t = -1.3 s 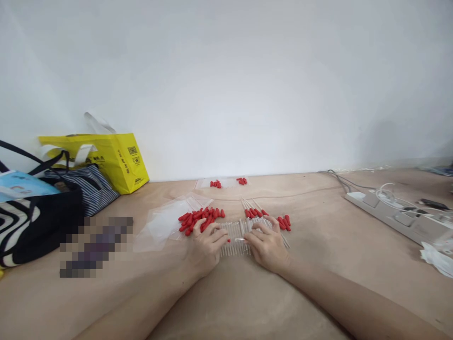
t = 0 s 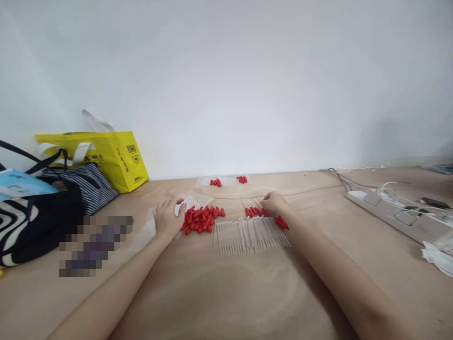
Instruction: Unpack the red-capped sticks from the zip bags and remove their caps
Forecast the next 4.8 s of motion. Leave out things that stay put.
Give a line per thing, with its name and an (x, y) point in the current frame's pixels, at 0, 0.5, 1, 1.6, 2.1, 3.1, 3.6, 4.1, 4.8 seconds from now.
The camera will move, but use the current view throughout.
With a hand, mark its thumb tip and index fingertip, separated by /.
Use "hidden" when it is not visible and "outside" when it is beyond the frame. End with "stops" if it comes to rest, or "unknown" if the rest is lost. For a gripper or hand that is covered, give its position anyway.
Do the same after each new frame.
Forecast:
red-capped clear stick: hidden (256, 196) (240, 229) (238, 236) (238, 240) (233, 233) (196, 206) (191, 199) hidden
left hand: (186, 205)/(185, 203) (197, 218)/(199, 217) (233, 235)/(235, 223) (235, 236)/(238, 233) (229, 238)/(235, 242) (225, 234)/(227, 237) (200, 209)/(201, 207) (196, 203)/(193, 203) (209, 222)/(207, 227)
right hand: (264, 205)/(263, 205) (255, 200)/(256, 201) (249, 229)/(253, 226) (246, 236)/(239, 233) (247, 238)/(243, 240) (248, 236)/(247, 237) (240, 216)/(238, 217) (239, 224)/(235, 219) (253, 211)/(255, 213)

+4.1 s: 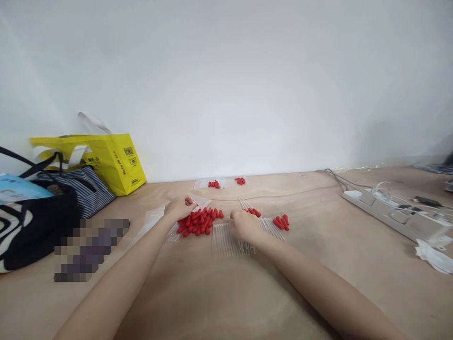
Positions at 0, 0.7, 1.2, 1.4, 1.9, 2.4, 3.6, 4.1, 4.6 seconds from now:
red-capped clear stick: hidden hidden hidden (255, 200) (234, 233) (238, 245) (195, 209) (213, 204) hidden
left hand: (194, 206)/(191, 206) (207, 225)/(206, 229) (220, 236)/(219, 240) (223, 232)/(224, 233) (230, 235)/(232, 237) (232, 243)/(232, 247) (193, 212)/(193, 206) (214, 207)/(213, 206) (232, 209)/(229, 209)
right hand: (238, 225)/(233, 221) (251, 212)/(253, 214) unknown

